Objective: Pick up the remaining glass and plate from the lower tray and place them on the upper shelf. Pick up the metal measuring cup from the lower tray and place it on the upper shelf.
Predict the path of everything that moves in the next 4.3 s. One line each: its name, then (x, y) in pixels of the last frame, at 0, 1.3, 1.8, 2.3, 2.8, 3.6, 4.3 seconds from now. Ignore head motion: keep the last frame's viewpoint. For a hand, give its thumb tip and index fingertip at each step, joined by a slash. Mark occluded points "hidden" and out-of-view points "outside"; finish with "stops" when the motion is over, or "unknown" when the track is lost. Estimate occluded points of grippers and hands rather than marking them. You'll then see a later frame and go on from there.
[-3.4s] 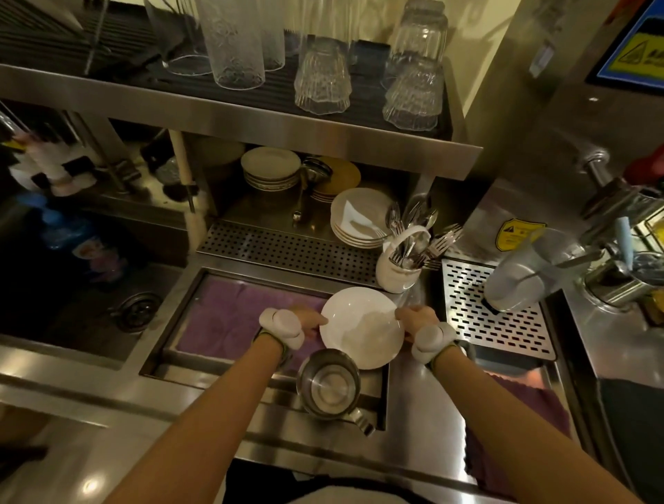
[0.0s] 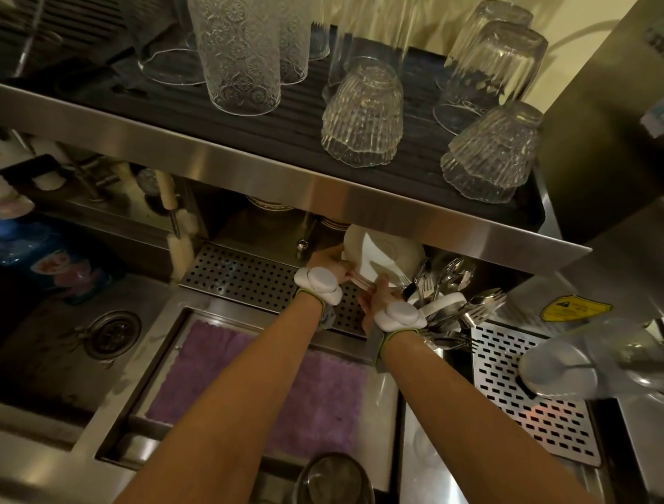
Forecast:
metal measuring cup: (333, 484) (333, 484) (332, 487) (333, 482) (295, 372) (242, 241) (240, 218)
left hand: (352, 270)/(353, 251) (317, 401)/(325, 394) outside/(314, 476) outside/(317, 467) (263, 405)/(260, 361) (229, 291)/(219, 251) (230, 264)/(224, 226)
right hand: (377, 277)/(373, 282) (359, 410)/(360, 425) (380, 486)/(369, 495) outside/(362, 471) (322, 386)/(328, 357) (268, 240)/(267, 225) (268, 216)/(261, 209)

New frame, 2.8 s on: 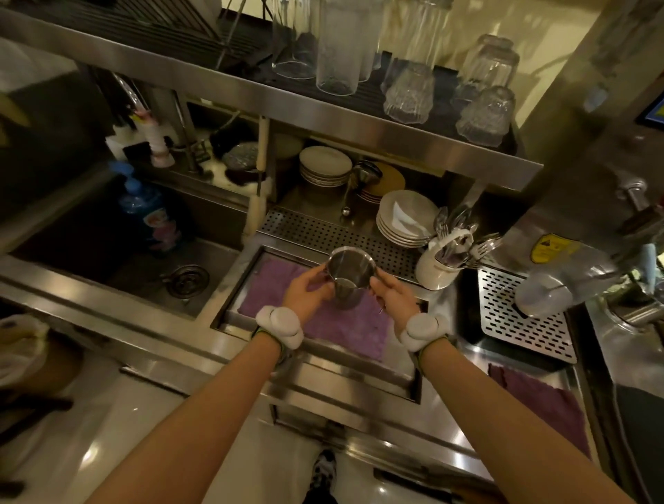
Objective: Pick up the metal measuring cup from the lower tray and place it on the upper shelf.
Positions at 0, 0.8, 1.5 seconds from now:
metal measuring cup: (350, 275) (307, 196) (303, 184)
left hand: (331, 287)/(327, 265) (301, 225)/(293, 200) (298, 212)/(293, 187)
right hand: (370, 280)/(372, 268) (326, 196)/(324, 188) (322, 184)/(317, 180)

